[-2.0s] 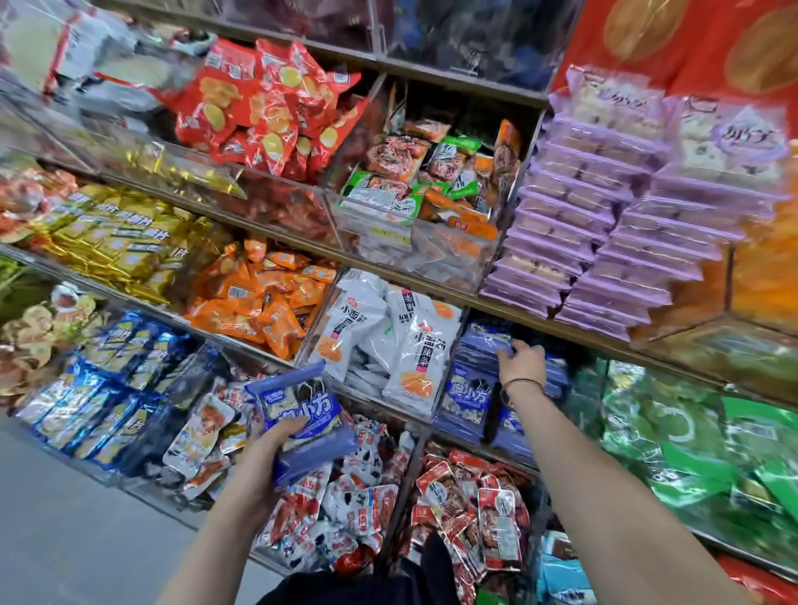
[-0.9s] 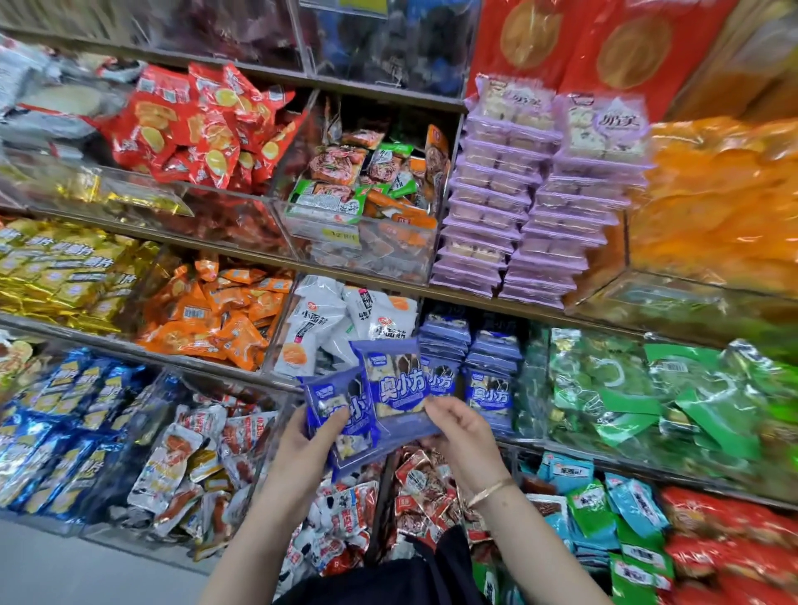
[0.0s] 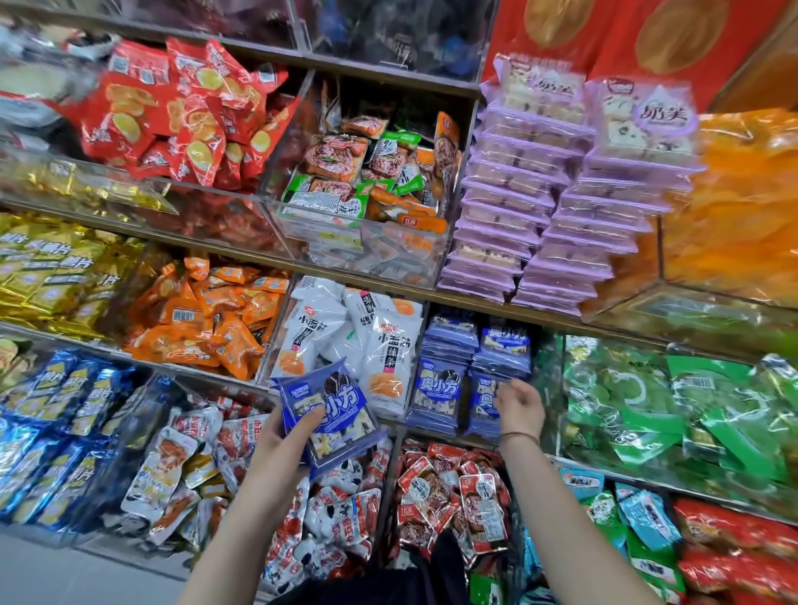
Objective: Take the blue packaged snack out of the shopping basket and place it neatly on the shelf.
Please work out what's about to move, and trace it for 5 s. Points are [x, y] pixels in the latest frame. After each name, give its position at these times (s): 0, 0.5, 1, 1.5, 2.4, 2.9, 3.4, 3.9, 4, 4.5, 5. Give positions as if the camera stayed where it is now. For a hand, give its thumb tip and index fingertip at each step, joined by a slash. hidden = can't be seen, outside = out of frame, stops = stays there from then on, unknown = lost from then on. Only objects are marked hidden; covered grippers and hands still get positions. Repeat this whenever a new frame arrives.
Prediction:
blue snack packet: [328, 415] [325, 414] [327, 413] [325, 411] [362, 411] [444, 406] [455, 328] [464, 339] [464, 340] [470, 333] [457, 327]
blue snack packet: hidden hidden hidden hidden hidden [382, 409] [342, 404] [374, 397] [391, 396] [362, 395] [374, 392]
left hand: [323, 407]/[320, 395] [320, 402]/[315, 397] [322, 402]/[319, 396] [321, 399]/[318, 395] [359, 405]/[351, 392] [381, 395]/[379, 394] [332, 399]/[329, 385] [356, 383]/[349, 380] [374, 381]/[369, 380] [343, 384]/[332, 373] [357, 379]/[348, 364]
right hand: [502, 389]/[505, 382] [496, 380]/[490, 368] [481, 379]/[482, 370] [486, 376]/[484, 372] [462, 421]/[475, 392] [457, 426]/[460, 419] [472, 332]/[482, 322] [449, 381]/[468, 355] [443, 380]/[457, 357] [471, 356]/[489, 338] [462, 347]/[473, 322]

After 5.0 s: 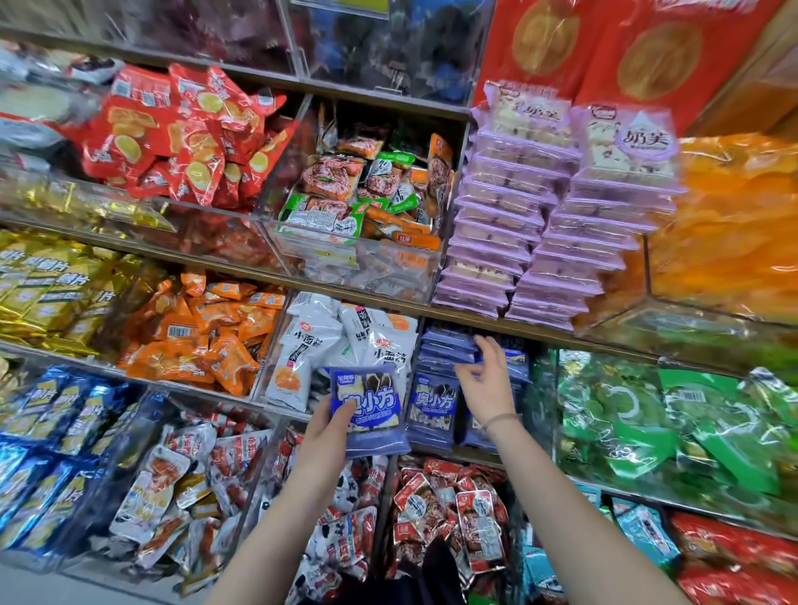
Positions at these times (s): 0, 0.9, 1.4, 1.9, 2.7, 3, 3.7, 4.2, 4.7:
blue snack packet: [369, 408] [508, 354] [509, 352] [509, 352] [509, 352] [509, 352] hidden hidden hidden
left hand: [352, 395]/[344, 380] [472, 383]/[464, 361] [462, 375]/[450, 347] [456, 387]/[448, 366] [439, 487]/[444, 480] outside outside outside outside
right hand: [457, 361]/[468, 337] [504, 368]/[517, 367] [493, 368]/[493, 356] [490, 395]/[489, 382] [490, 478]/[487, 466] outside outside outside outside

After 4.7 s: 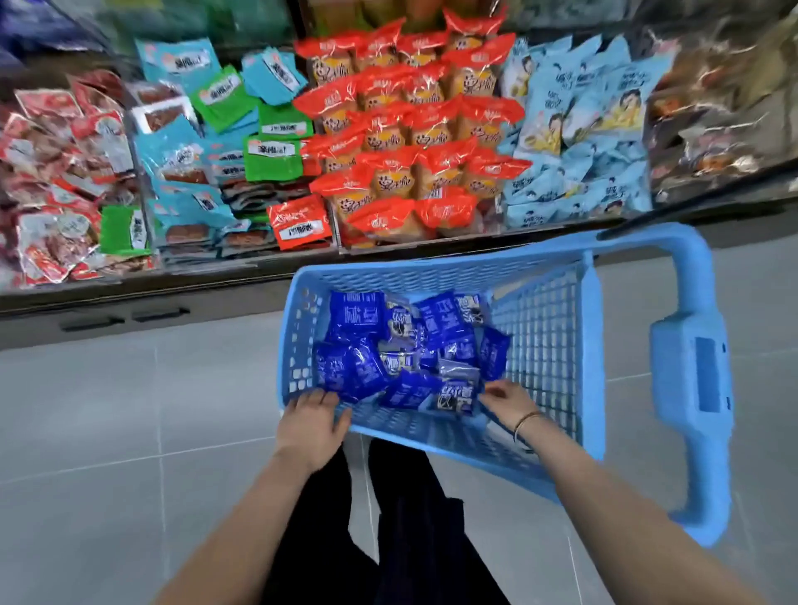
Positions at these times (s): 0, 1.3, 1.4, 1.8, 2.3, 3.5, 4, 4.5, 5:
blue snack packet: [456, 390] [325, 367] [293, 369] [277, 376] [288, 374] hidden [272, 386] [286, 396] hidden
blue snack packet: [359, 371] [359, 371] [359, 371] [338, 370] [344, 368] [276, 377] [280, 377] [284, 376] [288, 376]
blue snack packet: hidden hidden hidden hidden hidden [339, 354] [302, 370] [306, 360] [340, 394]
left hand: [348, 406]/[338, 396] [313, 371]/[319, 349] [282, 375]/[288, 355] [259, 362]/[274, 355] [258, 341]/[289, 347] [253, 359]/[263, 355] [267, 363]/[273, 354] [277, 340]/[298, 348] [278, 352]/[285, 344]
right hand: [477, 398]/[479, 404] [371, 388]/[362, 355] [363, 375]/[363, 353] [335, 374]/[348, 366] [379, 383]/[358, 362] [345, 369]/[348, 355] [314, 377]/[301, 355] [309, 367]/[313, 366] [351, 385]/[332, 363]

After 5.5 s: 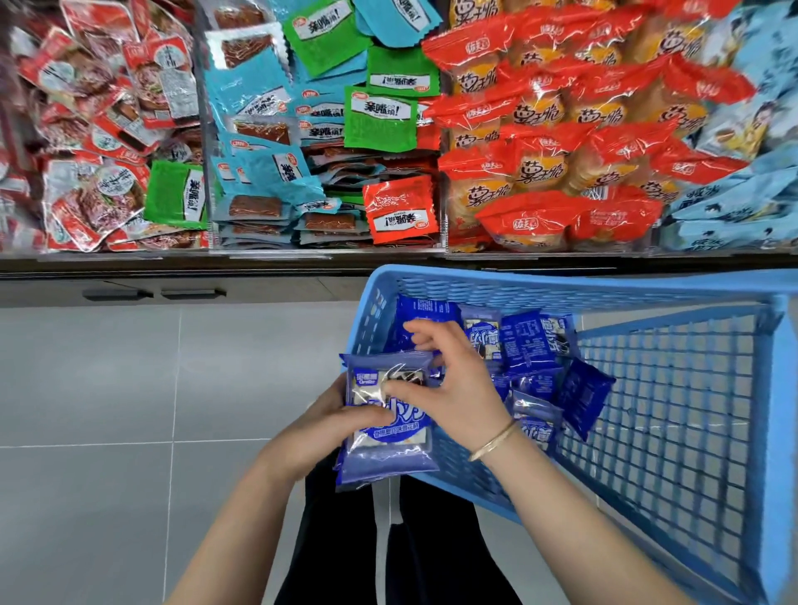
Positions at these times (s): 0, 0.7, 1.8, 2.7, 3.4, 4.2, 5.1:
blue snack packet: [388, 414] [354, 401] outside hidden hidden hidden outside
blue snack packet: [483, 337] [488, 334] [273, 229] outside outside outside outside
left hand: [395, 423]/[398, 377] [361, 405]/[359, 377] outside outside outside outside outside
right hand: [384, 384]/[397, 329] [486, 334]/[475, 348] [342, 190]/[303, 204] outside outside outside outside

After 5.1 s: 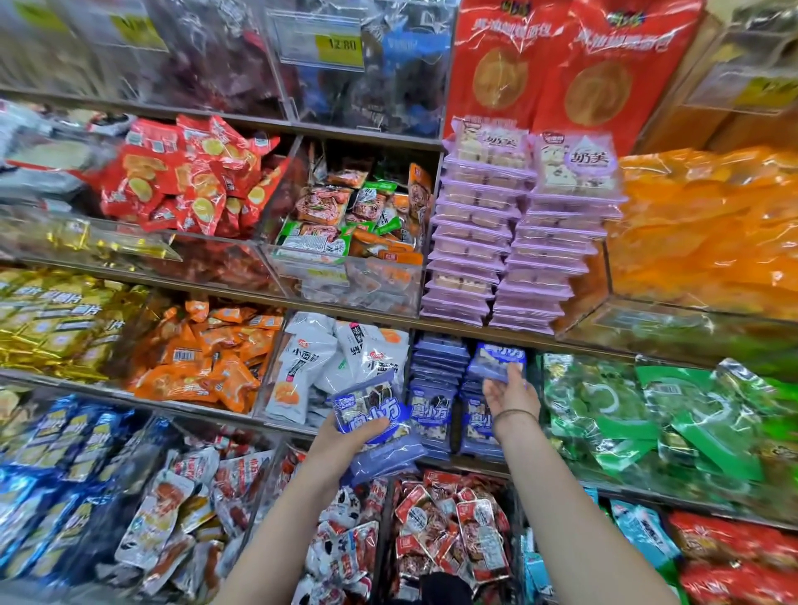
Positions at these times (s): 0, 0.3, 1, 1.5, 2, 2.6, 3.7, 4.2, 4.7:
blue snack packet: hidden hidden [372, 438] [364, 430] [371, 423] [495, 381] [504, 357] stops
blue snack packet: [375, 424] [370, 420] [415, 409] [446, 346] stops
left hand: [390, 422]/[377, 408] [385, 421]/[371, 404] [362, 418]/[373, 415] [347, 416]/[352, 411] [355, 413]/[358, 404] [389, 430]/[385, 430] [385, 437]/[383, 441] [385, 439]/[383, 441] [380, 453]/[383, 451]
right hand: [508, 364]/[506, 372] [507, 367]/[502, 369] [433, 415]/[432, 418] [458, 350]/[472, 345] [459, 349]/[475, 347] [500, 402]/[496, 399] [497, 362]/[494, 357] [487, 372]/[481, 382] [477, 404]/[476, 401]

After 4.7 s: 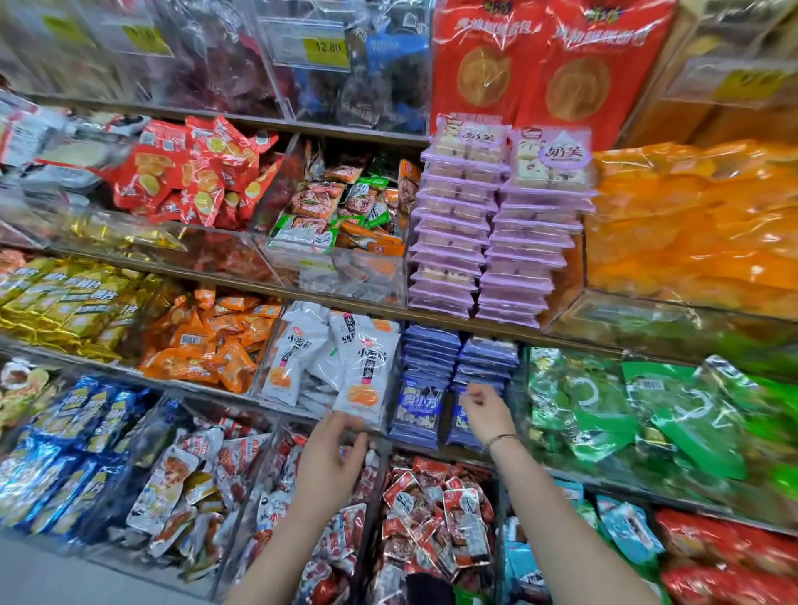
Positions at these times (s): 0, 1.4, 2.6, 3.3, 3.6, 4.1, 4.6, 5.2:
left hand: [362, 435]/[365, 433] outside outside outside outside outside outside outside
right hand: [463, 394]/[464, 392] outside outside outside outside outside outside outside

